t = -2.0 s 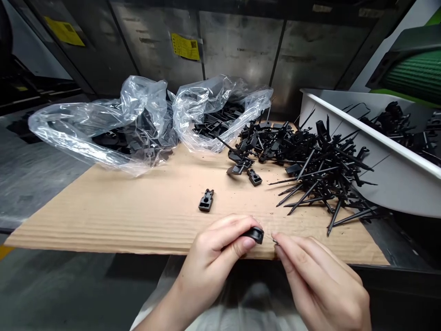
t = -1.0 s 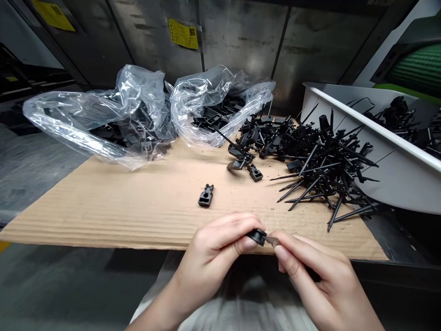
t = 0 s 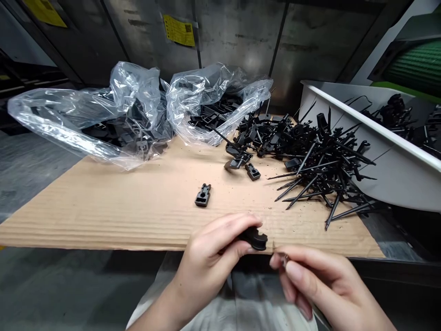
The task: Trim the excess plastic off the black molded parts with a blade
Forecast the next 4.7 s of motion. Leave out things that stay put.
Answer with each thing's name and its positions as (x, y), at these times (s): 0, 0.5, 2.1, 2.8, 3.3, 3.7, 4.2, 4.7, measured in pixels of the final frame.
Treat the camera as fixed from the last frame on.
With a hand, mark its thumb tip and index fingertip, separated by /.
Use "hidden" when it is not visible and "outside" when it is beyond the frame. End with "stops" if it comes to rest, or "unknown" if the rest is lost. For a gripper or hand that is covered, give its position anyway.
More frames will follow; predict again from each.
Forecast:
small trimming knife: (283, 260) (278, 248) hidden hidden (266, 241) (265, 242) (281, 227) (284, 258)
black molded plastic clip: (254, 239) (261, 248) (142, 165) hidden hidden hidden hidden hidden
black molded plastic clip: (203, 195) (203, 195) (203, 195) (209, 202) (249, 231) (251, 235) (250, 238) (252, 248)
left hand: (247, 242)/(266, 227) (248, 248)/(269, 246) (151, 172)/(153, 160) (207, 207)/(221, 203) (244, 238)/(258, 223) (237, 242)/(253, 224) (236, 244)/(254, 227) (247, 247)/(257, 237)
right hand: (278, 261)/(267, 266) (280, 260)/(267, 256) unknown

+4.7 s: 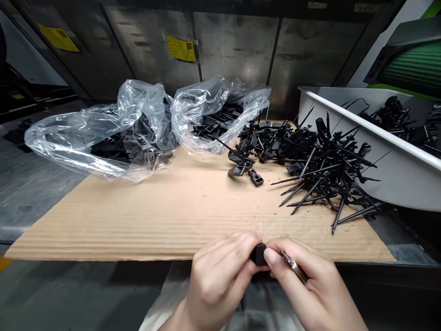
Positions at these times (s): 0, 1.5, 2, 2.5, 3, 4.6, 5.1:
small trimming knife: (292, 264) (273, 262) (286, 249) (294, 240) (294, 261) (275, 262) (269, 263)
left hand: (254, 254)/(264, 244) (257, 260)/(263, 242) (264, 262)/(263, 243) (266, 275)/(270, 263) (274, 269)/(270, 261) (266, 262)/(264, 242) (264, 257)/(266, 246)
right hand: (267, 256)/(262, 273) (283, 272)/(269, 267) (280, 264)/(275, 249) (274, 236)/(277, 258) (263, 254)/(263, 263) (281, 272)/(268, 259) (272, 270)/(260, 262)

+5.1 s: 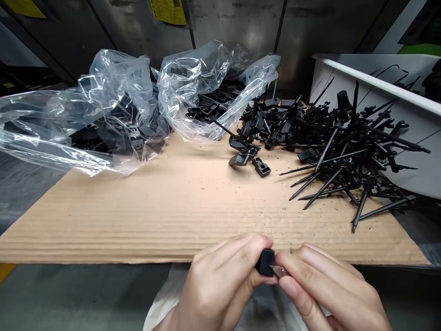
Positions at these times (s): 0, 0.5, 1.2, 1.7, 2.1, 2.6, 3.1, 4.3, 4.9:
small trimming knife: (279, 271) (293, 260) (330, 260) (312, 259) (297, 259) (283, 258) (275, 272) hidden hidden
black molded plastic clip: (265, 262) (267, 265) (277, 286) (271, 247) (259, 249) (259, 254) (264, 267) (267, 266) (269, 267)
left hand: (276, 269)/(276, 253) (278, 270)/(278, 259) (297, 322)/(303, 292) (277, 273)/(284, 250) (261, 251)/(275, 241) (262, 259)/(279, 259) (264, 269)/(284, 270) (265, 269)/(286, 258) (263, 277)/(287, 270)
right hand: (283, 280)/(269, 269) (297, 273)/(282, 264) (291, 243)/(295, 269) unknown

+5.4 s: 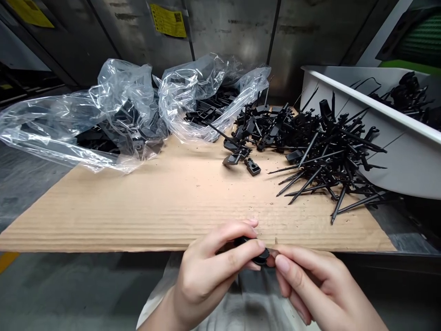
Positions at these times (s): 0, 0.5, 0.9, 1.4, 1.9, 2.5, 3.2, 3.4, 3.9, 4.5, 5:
small trimming knife: (273, 255) (272, 263) (285, 290) (273, 258) (273, 257) (279, 259) (281, 262) (280, 267) (270, 265) (274, 257) (273, 257)
black molded plastic clip: (255, 252) (256, 261) (261, 259) (260, 256) (257, 256) (261, 258) (261, 254) (260, 249) (261, 259) (260, 248) (261, 249)
left hand: (245, 256)/(265, 251) (247, 262)/(272, 256) (259, 263)/(274, 249) (258, 257)/(276, 256) (255, 259)/(274, 259) (259, 262)/(276, 250) (257, 257)/(273, 250) (254, 249)/(270, 245) (252, 257)/(274, 253) (253, 249)/(268, 243) (254, 249)/(270, 243)
right hand: (273, 259)/(284, 300) (270, 262)/(269, 293) (279, 297)/(266, 309) (279, 274)/(264, 254) (276, 263)/(266, 250) (285, 260)/(273, 278) (283, 258)/(269, 282) (286, 267)/(270, 269) (274, 268)/(272, 297) (280, 261)/(272, 279) (274, 259)/(266, 281)

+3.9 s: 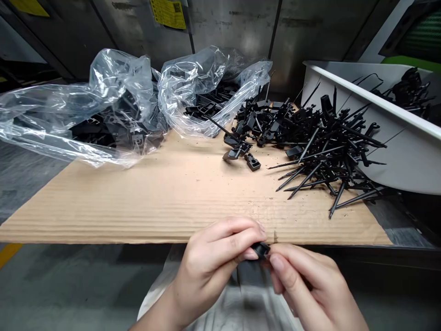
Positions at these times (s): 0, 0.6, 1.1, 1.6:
black molded plastic clip: (260, 250) (259, 240) stops
left hand: (252, 249)/(273, 244) (252, 241)/(267, 235) stops
right hand: (272, 260)/(270, 287) (278, 253)/(270, 269) (273, 251)/(264, 272) (267, 262)/(256, 282)

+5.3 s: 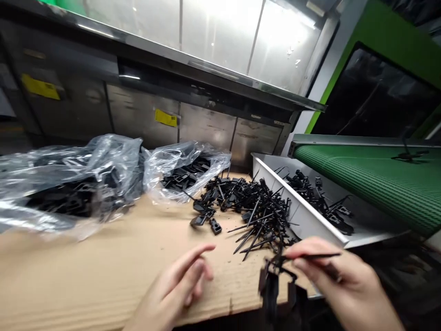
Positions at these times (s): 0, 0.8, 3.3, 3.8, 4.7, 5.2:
small trimming knife: (332, 272) (287, 285) (236, 297) (238, 293) (236, 293) (252, 284)
black plastic runner sprue: (286, 260) (226, 267) hidden hidden hidden hidden
black molded plastic clip: (269, 291) (208, 278) (224, 287) (224, 295) (225, 293) (222, 288)
black molded plastic clip: (298, 303) outside (185, 271) stops
right hand: (301, 255)/(294, 252) (231, 299)/(220, 280) (240, 305)/(232, 296) (247, 295)/(238, 306) (239, 295)/(238, 324) (243, 292)/(239, 290)

